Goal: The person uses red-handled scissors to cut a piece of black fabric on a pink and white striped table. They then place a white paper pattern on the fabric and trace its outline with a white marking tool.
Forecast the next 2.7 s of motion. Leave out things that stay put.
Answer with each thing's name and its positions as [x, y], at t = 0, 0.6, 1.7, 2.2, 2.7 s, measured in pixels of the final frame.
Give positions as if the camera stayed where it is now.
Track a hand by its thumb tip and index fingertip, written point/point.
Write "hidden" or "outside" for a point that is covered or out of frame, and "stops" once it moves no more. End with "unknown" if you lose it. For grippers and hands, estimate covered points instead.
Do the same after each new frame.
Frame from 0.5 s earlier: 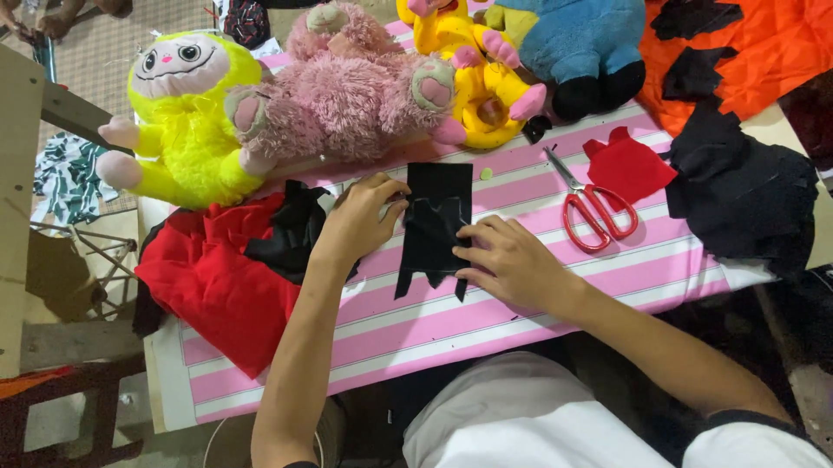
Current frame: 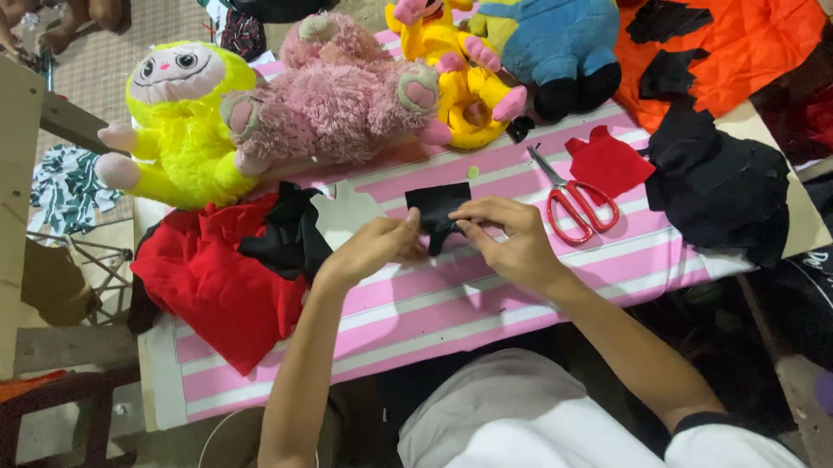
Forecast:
small black fabric piece: [437, 212] [427, 208] [427, 192] [420, 193] [423, 183]
red-handled scissors: [569, 196] [569, 196] [546, 192] [458, 173] [467, 174]
left hand: [425, 207]/[432, 244] [423, 203]/[394, 168] [431, 230]/[407, 162] [427, 238]/[411, 158] [400, 200]/[371, 155]
right hand: [457, 225]/[452, 216] [458, 214]/[447, 190] [552, 233]/[538, 177] [437, 179]/[445, 172] [442, 182]/[460, 164]

